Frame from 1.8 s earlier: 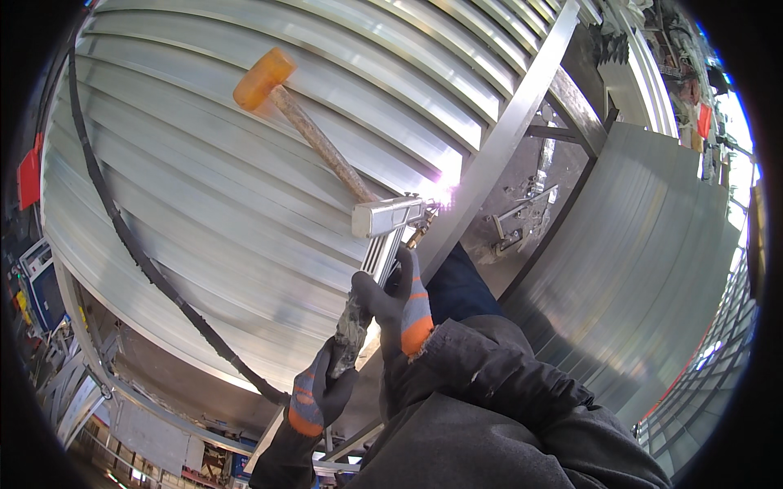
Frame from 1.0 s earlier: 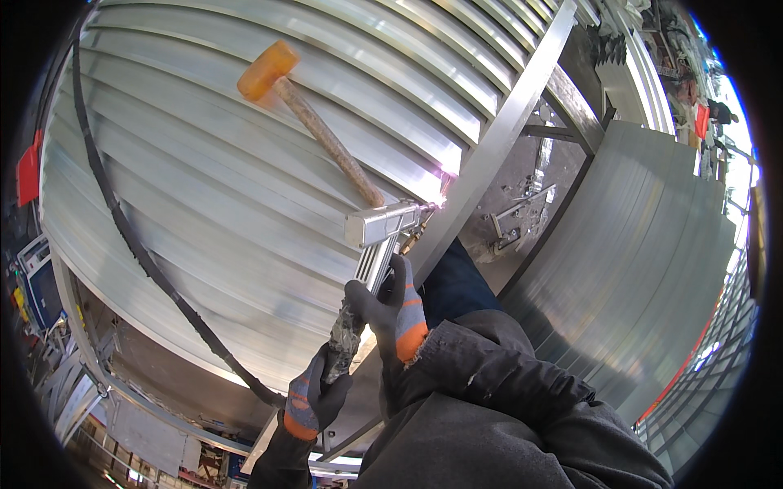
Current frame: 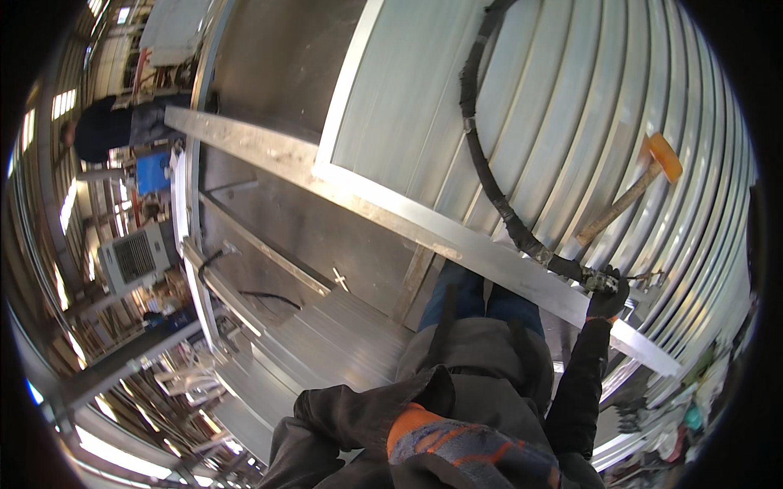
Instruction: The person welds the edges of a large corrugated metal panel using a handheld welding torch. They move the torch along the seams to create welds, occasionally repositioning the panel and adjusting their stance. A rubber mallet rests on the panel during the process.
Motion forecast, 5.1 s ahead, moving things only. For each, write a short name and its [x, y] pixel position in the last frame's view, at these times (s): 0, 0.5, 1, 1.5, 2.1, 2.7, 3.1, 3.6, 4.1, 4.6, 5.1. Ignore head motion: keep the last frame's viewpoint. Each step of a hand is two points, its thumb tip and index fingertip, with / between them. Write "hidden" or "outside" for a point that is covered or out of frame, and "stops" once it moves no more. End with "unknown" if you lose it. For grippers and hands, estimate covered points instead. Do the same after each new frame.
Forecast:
silver handheld welding torch with black cable: [621, 286] [620, 300] [614, 301] [607, 302] [578, 307] [559, 297] [560, 338] [541, 247] [546, 227] [551, 231] [559, 238]
left hand: [508, 449]/[546, 431] [433, 329]/[439, 309] [465, 305]/[469, 285] [512, 203]/[513, 184] [526, 217]/[539, 219] [566, 187]/[571, 184] [527, 230]/[544, 221] [437, 235]/[435, 231] [457, 213]/[448, 212] [467, 216]/[459, 213] [480, 219]/[470, 217]
right hand: [624, 281]/[617, 272] [625, 276]/[604, 265] [614, 263]/[599, 247] [590, 284]/[581, 280] [568, 279]/[569, 274] [556, 279]/[544, 267] [552, 313]/[548, 303] [526, 242]/[557, 252] [537, 213]/[544, 228] [543, 216]/[547, 231] [551, 222]/[554, 235]

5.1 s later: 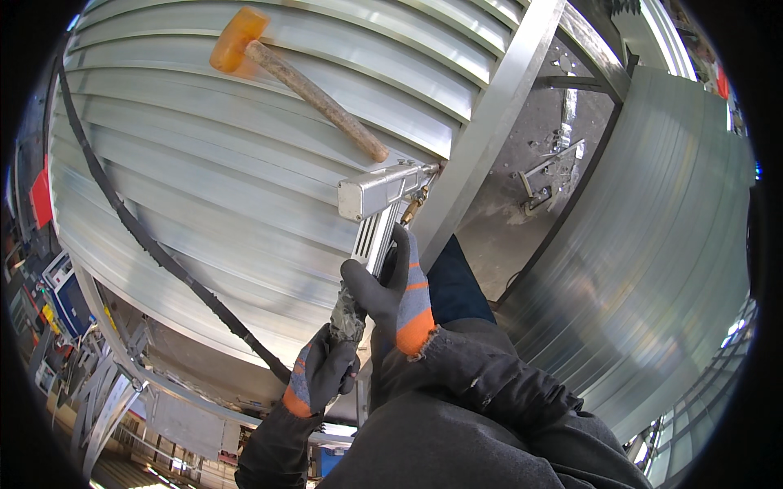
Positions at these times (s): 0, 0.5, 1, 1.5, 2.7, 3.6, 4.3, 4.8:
silver handheld welding torch with black cable: [380, 218] [381, 218] [379, 226] [374, 238] [367, 262] [370, 239] stops
left hand: [349, 344]/[352, 341] [349, 342]/[351, 340] [347, 349]/[349, 348] [347, 357]/[347, 352] [338, 379]/[340, 372] [354, 352]/[356, 356] stops
right hand: [348, 268]/[376, 227] [349, 265]/[373, 226] [346, 275]/[374, 232] [343, 288]/[370, 244] [334, 314]/[364, 266] [343, 295]/[379, 240] stops

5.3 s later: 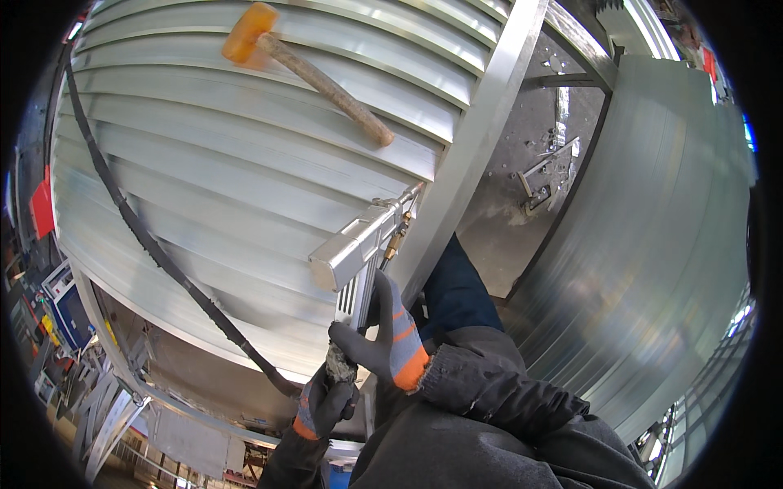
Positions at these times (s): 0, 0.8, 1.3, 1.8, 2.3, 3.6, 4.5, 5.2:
silver handheld welding torch with black cable: [357, 269] [365, 241] [366, 239] [366, 243] [364, 253] [358, 274] stops
left hand: [346, 383]/[350, 375] [350, 356]/[353, 356] [349, 355]/[352, 356] [348, 357]/[350, 360] [346, 367]/[348, 368] [341, 382]/[344, 378] [338, 373]/[341, 375] [339, 376]/[342, 375]
right hand: [338, 330]/[364, 269] [341, 289]/[367, 250] [340, 288]/[369, 249] [341, 293]/[369, 253] [339, 302]/[365, 264] [332, 325]/[360, 283] stops

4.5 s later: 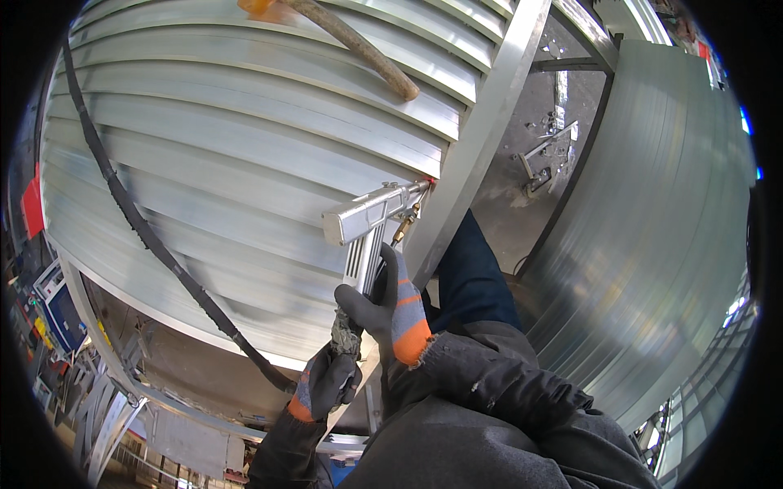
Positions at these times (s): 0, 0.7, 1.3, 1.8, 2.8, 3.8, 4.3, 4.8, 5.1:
silver handheld welding torch with black cable: [367, 238] [369, 241] [367, 251] [366, 260] [363, 274] [361, 273] [362, 275] [362, 281] [362, 286]
left hand: [350, 358]/[353, 360] [351, 360]/[354, 360] [348, 369]/[351, 368] [345, 373]/[348, 374] [343, 380]/[344, 387] [343, 375]/[346, 378] [342, 376]/[345, 379] [342, 380]/[344, 386] [340, 384]/[341, 388]
right hand: [341, 292]/[371, 247] [342, 294]/[369, 252] [340, 305]/[368, 263] [339, 312]/[368, 269] [336, 328]/[368, 283] [334, 323]/[364, 280] [334, 324]/[363, 281] [335, 332]/[361, 290] [334, 337]/[359, 296]

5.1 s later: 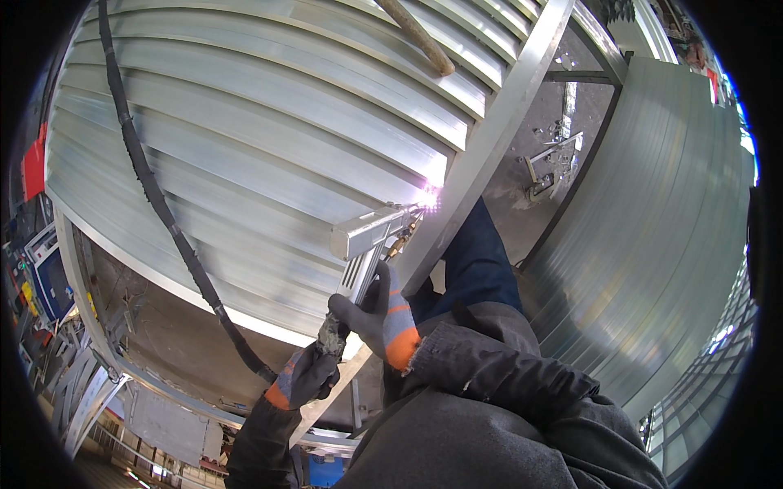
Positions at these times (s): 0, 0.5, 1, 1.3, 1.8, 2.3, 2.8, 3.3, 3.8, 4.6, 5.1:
silver handheld welding torch with black cable: [366, 254] [363, 264] [361, 271] [361, 281] [480, 193] [634, 174] [591, 425] [546, 437] [550, 409] [493, 294] [411, 310]
left hand: [333, 358]/[333, 364] [330, 365]/[330, 370] [328, 371]/[327, 374] [326, 379]/[327, 377] [369, 369]/[345, 363] [288, 299]/[269, 310] [264, 275]/[246, 291] [260, 277]/[243, 280] [251, 285]/[232, 300] [403, 384]/[387, 355] [363, 397]/[343, 388]
right hand: [333, 302]/[362, 265] [332, 310]/[361, 273] [331, 317]/[358, 279] [329, 329]/[352, 290] [435, 216]/[420, 217] [609, 168]/[586, 165] [573, 411]/[570, 395] [528, 430]/[527, 413] [522, 411]/[520, 388] [463, 301]/[453, 307] [376, 336]/[371, 339]

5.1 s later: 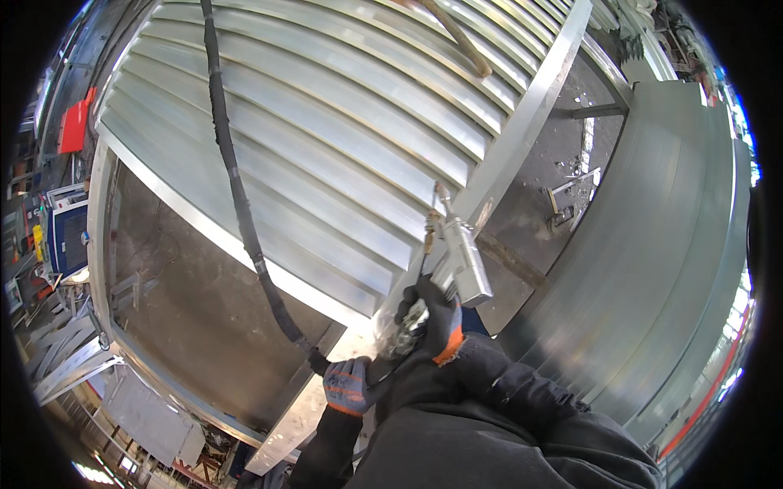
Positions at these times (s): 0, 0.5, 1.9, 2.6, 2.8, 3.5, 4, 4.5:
silver handheld welding torch with black cable: [453, 269] [406, 270] [401, 220] [401, 225] [400, 227] [395, 238] [391, 245] [385, 251]
left hand: [389, 375]/[368, 363] [390, 366]/[377, 340] [361, 321]/[361, 297] [357, 322]/[359, 302] [357, 325]/[358, 304] [349, 338]/[351, 321] [346, 343]/[348, 320] [342, 349]/[343, 326]
right hand: [419, 284]/[413, 291] [379, 287]/[388, 272] [372, 250]/[402, 227] [374, 252]/[406, 226] [372, 255]/[403, 233] [366, 267]/[398, 242] [361, 276]/[394, 249] [355, 284]/[392, 252]

